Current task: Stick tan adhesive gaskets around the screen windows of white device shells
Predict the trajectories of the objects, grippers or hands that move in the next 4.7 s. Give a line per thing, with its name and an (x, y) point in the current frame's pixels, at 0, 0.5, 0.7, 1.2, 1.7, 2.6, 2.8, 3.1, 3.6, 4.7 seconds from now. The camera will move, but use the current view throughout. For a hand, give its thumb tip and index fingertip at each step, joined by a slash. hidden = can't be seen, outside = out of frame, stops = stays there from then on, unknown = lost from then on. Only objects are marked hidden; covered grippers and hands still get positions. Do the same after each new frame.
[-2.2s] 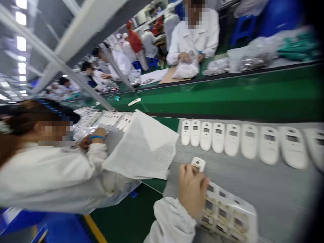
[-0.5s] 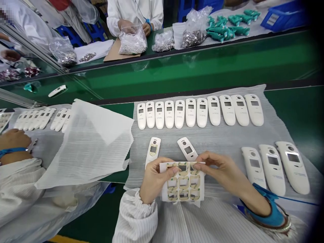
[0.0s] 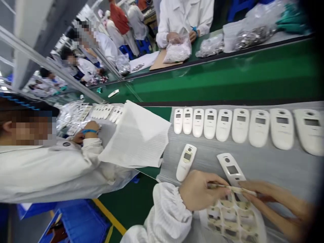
sheet of tan adhesive gaskets: (233, 213) (230, 213) (232, 217) (231, 219) (247, 237) (249, 231) (249, 231) (247, 231) (247, 230) (245, 221)
left hand: (231, 190)/(233, 189) (221, 181)/(225, 190) (219, 182)/(224, 192) (222, 193)/(226, 203) (235, 211)/(239, 224) (233, 207)/(234, 216) (233, 207)/(234, 216) (232, 207)/(234, 217) (233, 207)/(235, 217) (232, 200)/(233, 208)

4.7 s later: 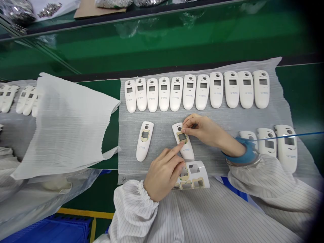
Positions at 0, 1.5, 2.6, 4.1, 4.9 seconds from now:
sheet of tan adhesive gaskets: (191, 175) (189, 166) (175, 198) (193, 181) (195, 177)
white device shell: (248, 138) (248, 138) (251, 155) (189, 140) (184, 136)
white device shell: (267, 143) (267, 143) (278, 146) (203, 141) (202, 140)
left hand: (183, 163)/(184, 169) (178, 155)/(177, 157) (165, 175)/(164, 182) (189, 163)/(184, 153) (193, 148)/(183, 141)
right hand: (182, 129)/(185, 133) (195, 135)/(190, 132) (244, 136)/(251, 133) (198, 143)/(207, 134) (212, 141)/(213, 147)

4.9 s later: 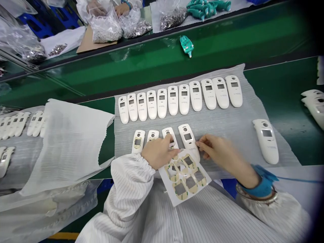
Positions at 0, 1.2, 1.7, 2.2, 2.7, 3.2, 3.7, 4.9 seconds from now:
sheet of tan adhesive gaskets: (184, 176) (184, 167) (197, 184) (199, 180) (199, 179) (198, 178) stops
left hand: (180, 149)/(172, 144) (176, 147)/(178, 149) (190, 162)/(193, 163) (191, 160)/(193, 164) (190, 159)/(192, 163) (189, 158)/(190, 163) stops
right hand: (197, 142)/(200, 147) (190, 158)/(186, 159) (192, 130)/(193, 134) (188, 130)/(189, 134) stops

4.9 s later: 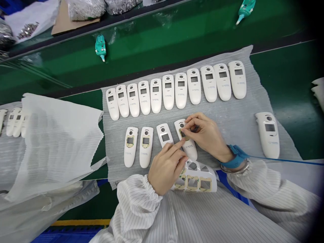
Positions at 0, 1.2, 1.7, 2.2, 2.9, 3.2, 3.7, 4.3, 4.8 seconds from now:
sheet of tan adhesive gaskets: (195, 177) (195, 172) (195, 173) (195, 172) (196, 171) (196, 173) (191, 180) (171, 174) (175, 178)
white device shell: (185, 139) (185, 139) (185, 139) (185, 139) (185, 139) (185, 139) (184, 141) (176, 140) (176, 140)
left hand: (185, 157)/(186, 160) (181, 149)/(181, 152) (181, 150)/(181, 152) (181, 150)/(181, 150) (183, 149)/(182, 149) (186, 153)/(183, 154) (176, 166)/(177, 172) (158, 159)/(160, 158) (162, 162)/(166, 165)
right hand: (183, 128)/(186, 131) (190, 130)/(186, 131) (196, 127)/(188, 124) (191, 135)/(184, 131) (195, 139)/(188, 136) (196, 141)/(187, 140) (188, 140)/(193, 138) (172, 172)/(168, 160) (174, 168)/(171, 155)

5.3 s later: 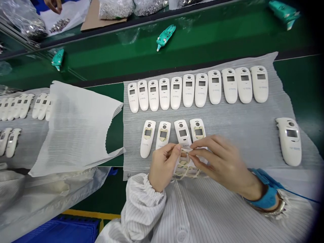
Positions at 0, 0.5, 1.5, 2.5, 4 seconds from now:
sheet of tan adhesive gaskets: (186, 164) (185, 161) (203, 174) (202, 172) (201, 165)
left hand: (181, 145)/(185, 153) (178, 145)/(182, 155) (184, 155)/(187, 160) (184, 155)/(186, 159) (186, 147)/(185, 149)
right hand: (194, 154)/(193, 156) (196, 167)/(193, 169) (184, 128)/(187, 131) (184, 128)/(187, 130) (190, 127)/(188, 129)

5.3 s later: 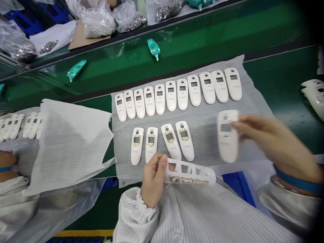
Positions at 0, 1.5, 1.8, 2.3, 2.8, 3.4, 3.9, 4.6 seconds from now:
sheet of tan adhesive gaskets: (188, 173) (175, 174) (175, 170) (175, 173) (182, 174) (194, 180) (198, 177) (198, 177)
white device shell: (228, 136) (199, 133) stops
left hand: (165, 156)/(169, 166) (181, 162)/(176, 149) (183, 158)/(179, 157) (182, 155)/(181, 160) (182, 149)/(181, 160) (197, 164)/(197, 167) (200, 160)/(199, 163) (200, 159)/(201, 160)
right hand: (232, 124)/(231, 128) (186, 157)/(184, 160) (183, 159)/(178, 149) (186, 156)/(183, 153) (193, 152)/(188, 153) (206, 125)/(207, 131) (202, 126)/(202, 132) (201, 127)/(201, 132)

